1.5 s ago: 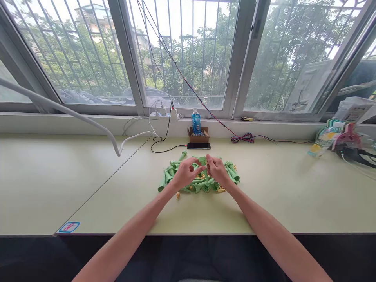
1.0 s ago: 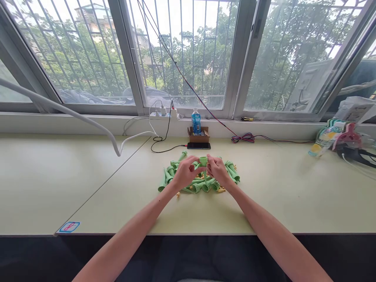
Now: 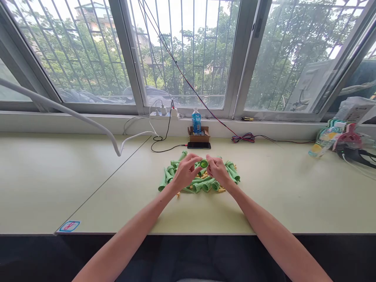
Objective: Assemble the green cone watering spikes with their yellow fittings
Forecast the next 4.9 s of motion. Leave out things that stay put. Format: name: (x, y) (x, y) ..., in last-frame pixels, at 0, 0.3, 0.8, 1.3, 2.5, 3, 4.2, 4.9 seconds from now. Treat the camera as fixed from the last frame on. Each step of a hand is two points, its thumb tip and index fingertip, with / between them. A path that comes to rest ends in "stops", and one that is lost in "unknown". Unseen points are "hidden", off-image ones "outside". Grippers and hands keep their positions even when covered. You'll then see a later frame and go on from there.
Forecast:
left hand: (202, 166)/(203, 163) (205, 163)/(202, 166) (202, 159)/(204, 173) (207, 168)/(203, 170) (203, 161)/(203, 175) (206, 168)/(201, 169) (206, 166)/(201, 159) (202, 160)/(202, 172)

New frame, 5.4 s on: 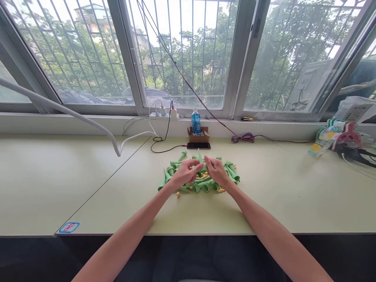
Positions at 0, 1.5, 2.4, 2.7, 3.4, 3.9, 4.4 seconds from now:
left hand: (206, 166)/(201, 171) (202, 159)/(201, 178) (206, 167)/(201, 171) (205, 168)/(201, 167) (205, 167)/(204, 163) (202, 160)/(201, 164) (198, 158)/(205, 174)
right hand: (205, 157)/(210, 169) (205, 157)/(209, 169) (205, 155)/(211, 169) (207, 155)/(212, 169) (207, 154)/(212, 168) (211, 152)/(212, 165) (206, 156)/(209, 170)

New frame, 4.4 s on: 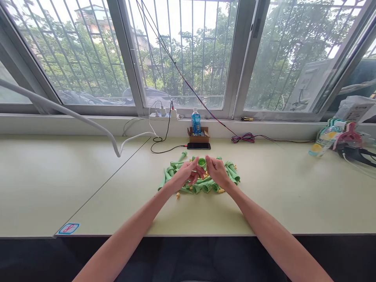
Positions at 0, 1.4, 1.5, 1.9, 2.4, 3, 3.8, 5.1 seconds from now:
left hand: (198, 158)/(205, 174) (206, 172)/(208, 165) (205, 172)/(208, 164) (204, 163)/(201, 165) (202, 160)/(205, 176) (205, 165)/(203, 176) (206, 168)/(202, 168) (205, 165)/(202, 160)

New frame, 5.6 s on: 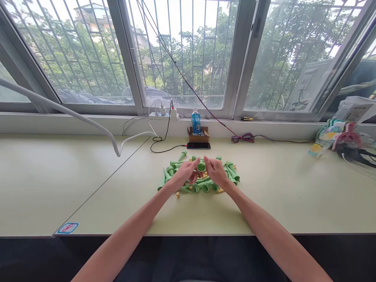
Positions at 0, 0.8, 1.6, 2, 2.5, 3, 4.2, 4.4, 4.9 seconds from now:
left hand: (201, 160)/(201, 174) (206, 168)/(202, 169) (200, 158)/(199, 169) (202, 160)/(202, 176) (206, 167)/(201, 168) (204, 167)/(205, 162) (204, 164)/(200, 175) (206, 168)/(202, 173) (204, 168)/(205, 164)

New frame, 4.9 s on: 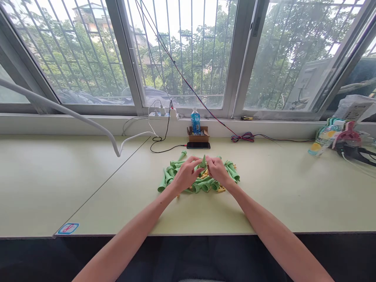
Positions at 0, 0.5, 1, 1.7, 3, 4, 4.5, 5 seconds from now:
green cone watering spike: (204, 162) (203, 164) (204, 166) (203, 163) (200, 159) (200, 155) (197, 155) (196, 155)
left hand: (204, 168)/(206, 164) (202, 161)/(203, 175) (205, 167)/(198, 172) (204, 168)/(205, 162) (202, 164)/(201, 169) (202, 162)/(205, 162) (200, 161)/(203, 162) (200, 161)/(200, 163)
right hand: (205, 156)/(212, 169) (205, 156)/(210, 171) (205, 156)/(210, 171) (204, 157)/(212, 169) (202, 158)/(210, 171) (199, 165)/(204, 171) (198, 167)/(203, 174) (198, 167)/(200, 173)

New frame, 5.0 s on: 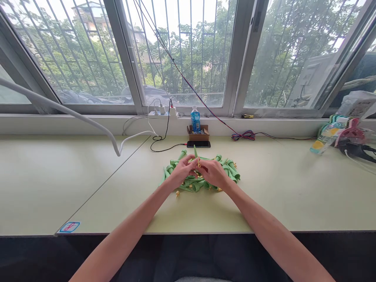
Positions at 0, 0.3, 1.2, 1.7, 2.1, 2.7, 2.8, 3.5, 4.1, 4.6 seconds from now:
green cone watering spike: (196, 154) (195, 154) (197, 154) (183, 147) (188, 154) (188, 151) (188, 151) (190, 152) (193, 154) (194, 154)
small yellow fitting: (177, 193) (177, 193) (177, 193) (177, 193) (177, 193) (176, 194) (179, 191) (195, 175) (207, 162) (206, 162)
left hand: (200, 160)/(200, 162) (200, 160)/(200, 162) (199, 156)/(201, 161) (187, 149)/(186, 154) (190, 154)/(188, 153) (191, 154)/(189, 153) (191, 154)/(189, 153) (194, 155)/(191, 154) (197, 157)/(195, 156) (197, 157)/(196, 155)
right hand: (198, 166)/(200, 172) (198, 166)/(201, 172) (196, 165)/(203, 171) (188, 178)/(192, 181) (180, 191)/(177, 195) (179, 196)/(180, 196) (182, 192)/(181, 194) (210, 162)/(207, 163) stops

